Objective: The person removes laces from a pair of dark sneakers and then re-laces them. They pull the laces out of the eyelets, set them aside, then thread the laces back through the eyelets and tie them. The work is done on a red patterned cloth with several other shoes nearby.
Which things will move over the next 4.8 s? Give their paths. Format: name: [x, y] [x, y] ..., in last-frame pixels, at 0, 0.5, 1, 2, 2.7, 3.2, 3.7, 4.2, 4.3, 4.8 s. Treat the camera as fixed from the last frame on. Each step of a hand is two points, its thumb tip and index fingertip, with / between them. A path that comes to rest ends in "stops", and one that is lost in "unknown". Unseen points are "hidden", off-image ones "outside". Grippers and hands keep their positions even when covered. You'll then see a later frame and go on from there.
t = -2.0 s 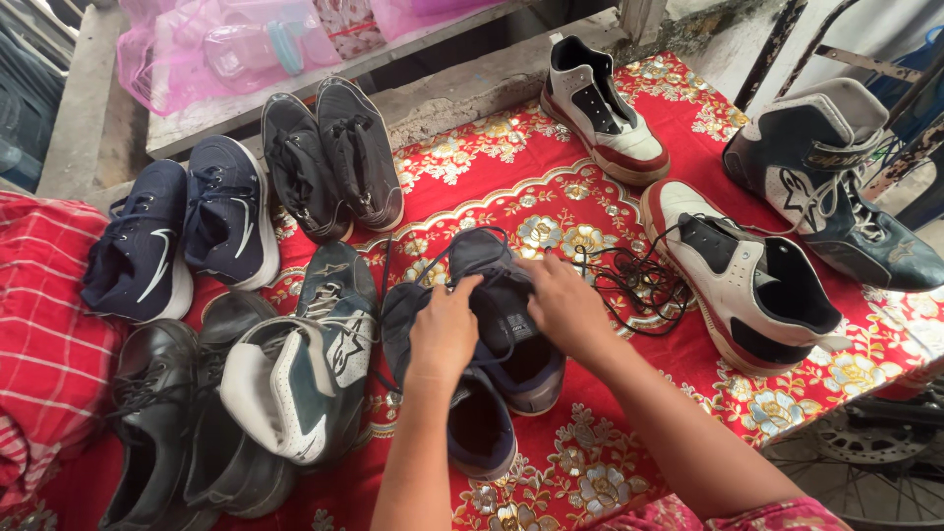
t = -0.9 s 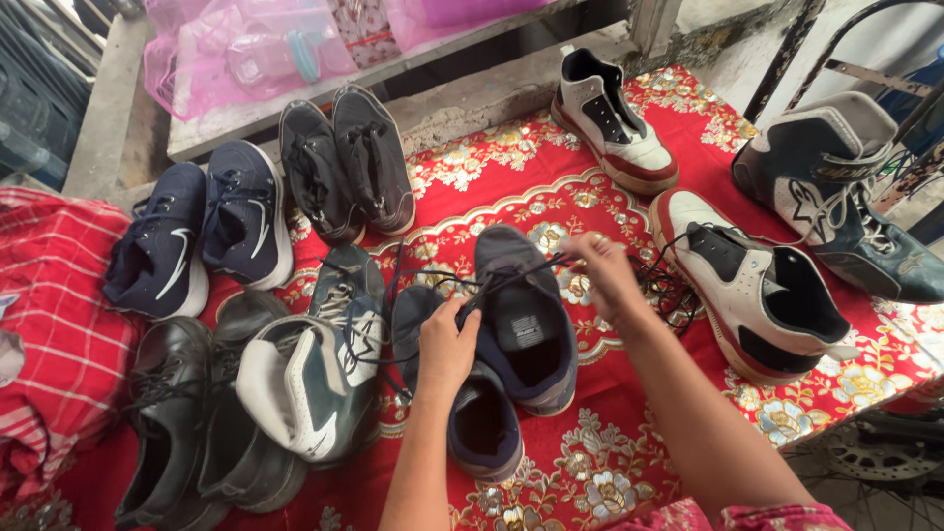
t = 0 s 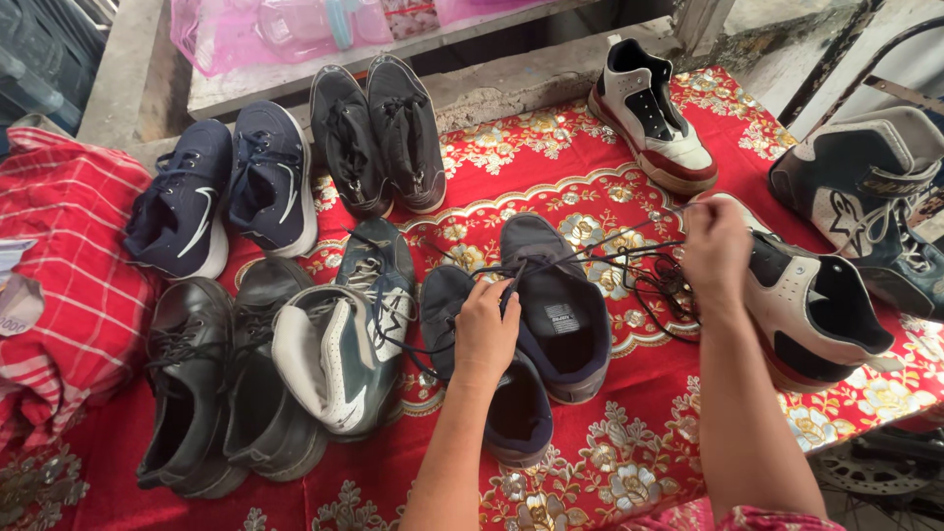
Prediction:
dark navy shoelace: [583, 258] [531, 267] [594, 256] [554, 253] [526, 266] [582, 245] [599, 247] [602, 230] [593, 230] [555, 252]
right hand: [692, 200]/[695, 202] [527, 285]/[530, 273] [693, 182]/[696, 182] [583, 235]/[583, 239] [538, 278]/[542, 267] [647, 202]/[637, 200] [662, 212]/[666, 193] [538, 269]/[548, 259] [550, 282]/[554, 266] [565, 259]/[580, 227]

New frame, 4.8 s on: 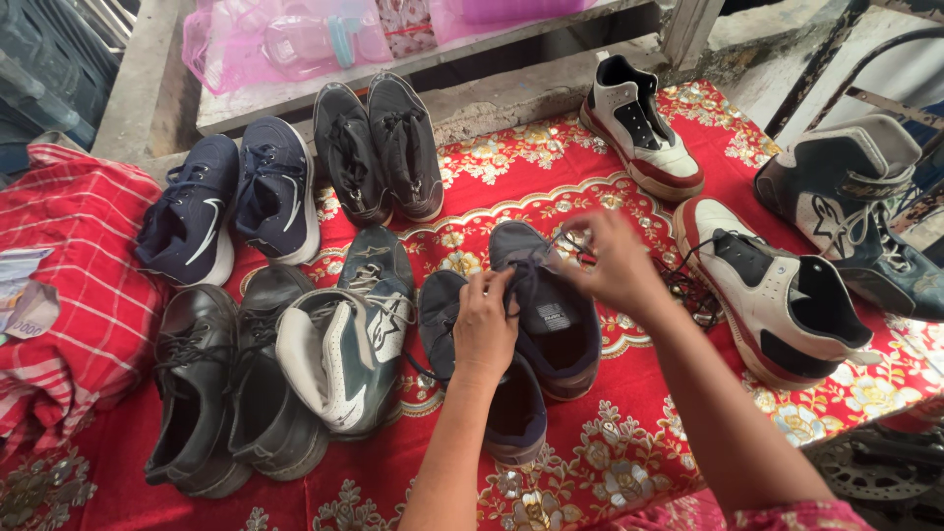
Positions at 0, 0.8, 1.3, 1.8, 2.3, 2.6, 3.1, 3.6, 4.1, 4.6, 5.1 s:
dark navy sneaker: [546, 308] [542, 308] [538, 310] [536, 313] [537, 313] [527, 309] [534, 320] stops
dark navy shoelace: [546, 254] [557, 256] [553, 257] [550, 261] [545, 252] [530, 254] [536, 259] [532, 262] [533, 265] [456, 259] [537, 268]
left hand: [517, 301]/[509, 269] [523, 263]/[515, 263] [495, 239]/[500, 251] [531, 273]/[519, 267] [516, 254]/[510, 257] [456, 216]/[454, 215] [528, 292]/[517, 283] [529, 289]/[515, 287] [523, 266]/[517, 267] [333, 244]/[343, 224] [525, 278]/[521, 280]
right hand: [556, 260]/[570, 229] [557, 304]/[563, 270] [558, 301]/[559, 271] [554, 303]/[557, 270] [553, 302]/[556, 268] [550, 306]/[555, 274] stops

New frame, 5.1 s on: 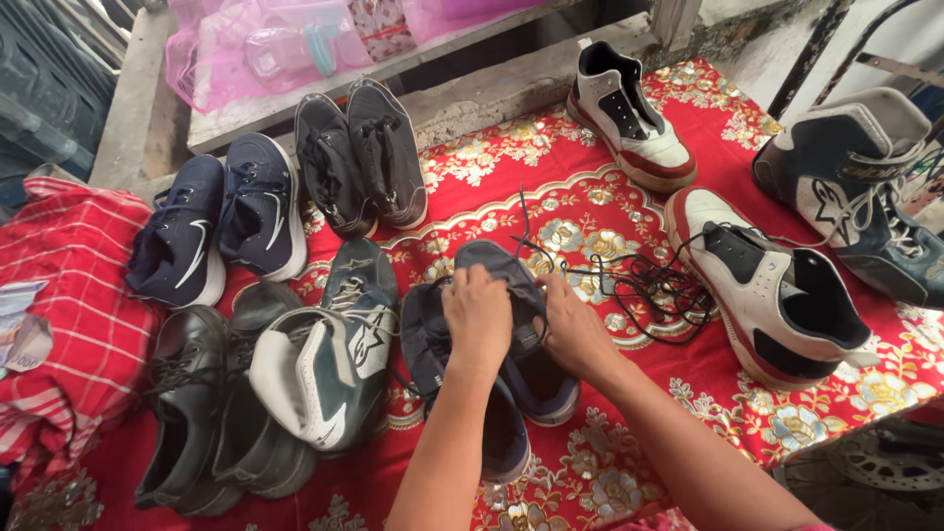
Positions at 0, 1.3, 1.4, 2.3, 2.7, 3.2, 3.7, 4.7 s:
dark navy sneaker: [521, 330] [521, 332] [524, 336] [522, 334] [523, 334] [535, 330] [556, 332] [522, 315]
dark navy shoelace: [516, 276] [515, 285] [518, 289] [499, 285] [499, 275] [507, 275] [564, 282] [562, 262]
left hand: [504, 286]/[500, 289] [493, 283]/[481, 280] [527, 312]/[494, 278] [485, 323]/[471, 278] [501, 318]/[472, 278] [517, 325]/[487, 273] [526, 300]/[516, 281] [482, 291]/[474, 273]
right hand: [535, 318]/[540, 281] [539, 316]/[544, 281] [538, 316]/[548, 282] [508, 289]/[499, 284] [498, 298]/[507, 289] [511, 242]/[520, 255] [544, 265]/[552, 254] [614, 218]/[615, 201]

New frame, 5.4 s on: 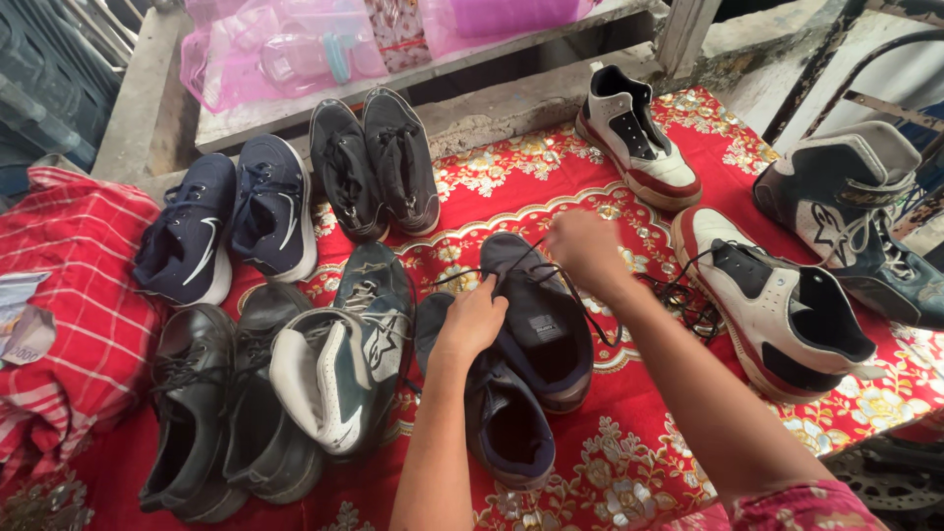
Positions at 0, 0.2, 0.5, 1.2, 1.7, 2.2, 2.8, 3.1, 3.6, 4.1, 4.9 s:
dark navy shoelace: [549, 273] [576, 260] [583, 262] [570, 268] [594, 256] [581, 276] [564, 221] [553, 246] [557, 235] [561, 239] [558, 209]
left hand: [499, 297]/[489, 276] [499, 297]/[490, 275] [500, 297]/[489, 275] [501, 296]/[491, 274] [504, 295]/[496, 277] [512, 283]/[503, 246] [527, 314]/[486, 251] [527, 312]/[488, 252] [503, 288]/[492, 256] [518, 293]/[510, 250] [527, 309]/[495, 274]
right hand: [554, 237]/[559, 238] [650, 188]/[654, 196] [646, 201]/[642, 189] [578, 219]/[587, 214] [655, 199]/[661, 201] [544, 248]/[539, 241] [632, 132]/[620, 132] [590, 190]/[569, 174] [529, 278]/[554, 277] [534, 259]/[529, 251] [621, 109]/[624, 112]

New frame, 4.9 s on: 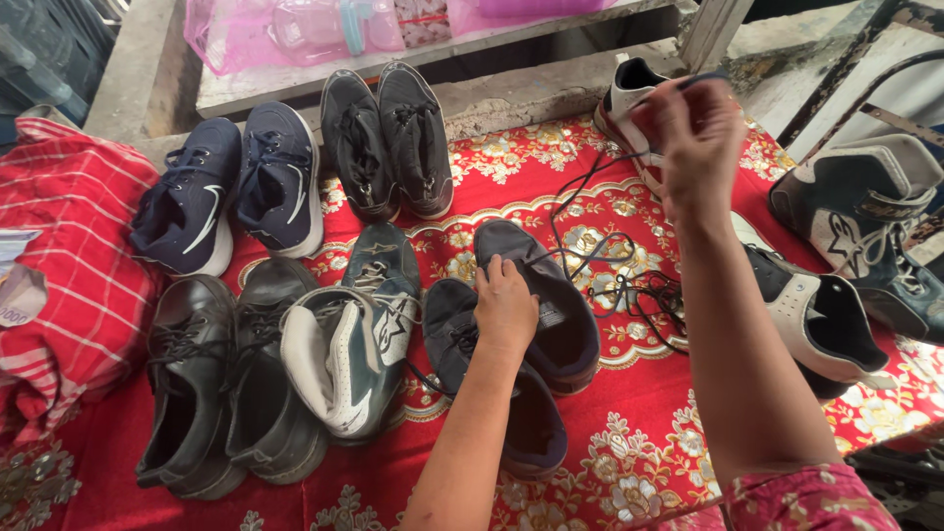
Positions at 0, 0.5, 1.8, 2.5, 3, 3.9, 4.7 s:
dark navy sneaker: [543, 305] [544, 306] [543, 302] [545, 304] [543, 304] [542, 298] [594, 156]
dark navy sneaker: [474, 366] [474, 366] [474, 366] [474, 366] [474, 366] [474, 366] [602, 298]
dark navy shoelace: [583, 199] [593, 223] [572, 225] [588, 204] [572, 230] [656, 241] [656, 241]
left hand: [537, 299]/[506, 263] [537, 300]/[506, 261] [537, 300]/[506, 260] [539, 299]/[507, 257] [538, 300]/[507, 258] [504, 331]/[469, 303] [533, 328]/[526, 284]
right hand: [658, 100]/[661, 103] [526, 254]/[540, 251] [614, 157]/[613, 160] [545, 235]/[539, 232] [580, 254]/[579, 236] [579, 389]/[569, 324] [601, 218]/[622, 195]

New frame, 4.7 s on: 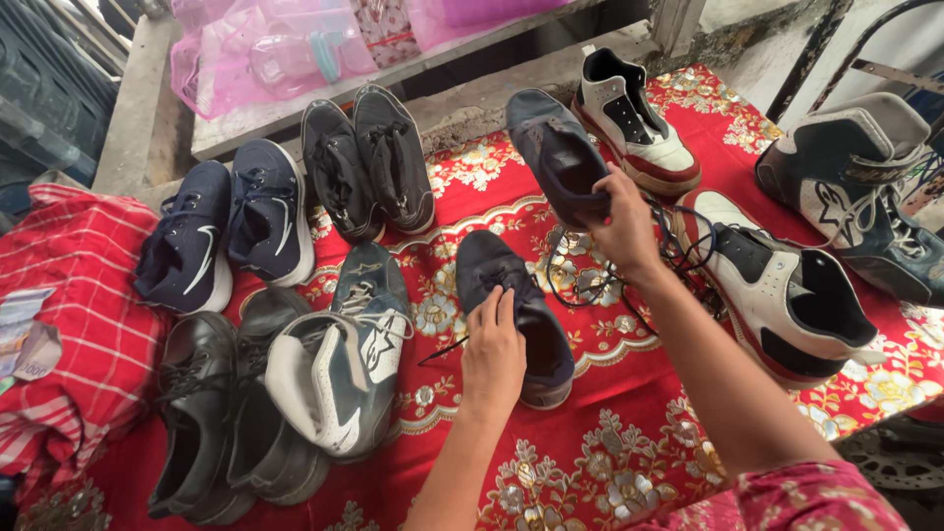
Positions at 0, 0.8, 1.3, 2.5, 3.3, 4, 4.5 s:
dark navy sneaker: [515, 317] [506, 350] [502, 366] [507, 366] [510, 359] [515, 360] [518, 362]
dark navy shoelace: [503, 286] [493, 326] [497, 334] [501, 331] [497, 324] stops
left hand: [519, 333]/[507, 291] [477, 342]/[478, 342] [512, 373]/[466, 311] [500, 376]/[480, 344] [510, 355]/[498, 350] [519, 356]/[510, 346] [528, 359]/[522, 345]
right hand: [581, 217]/[598, 191] [519, 363]/[510, 333] [536, 320]/[523, 316] [532, 381]/[528, 322] [541, 359]/[545, 307] [542, 357]/[548, 312] [535, 358]/[549, 315]

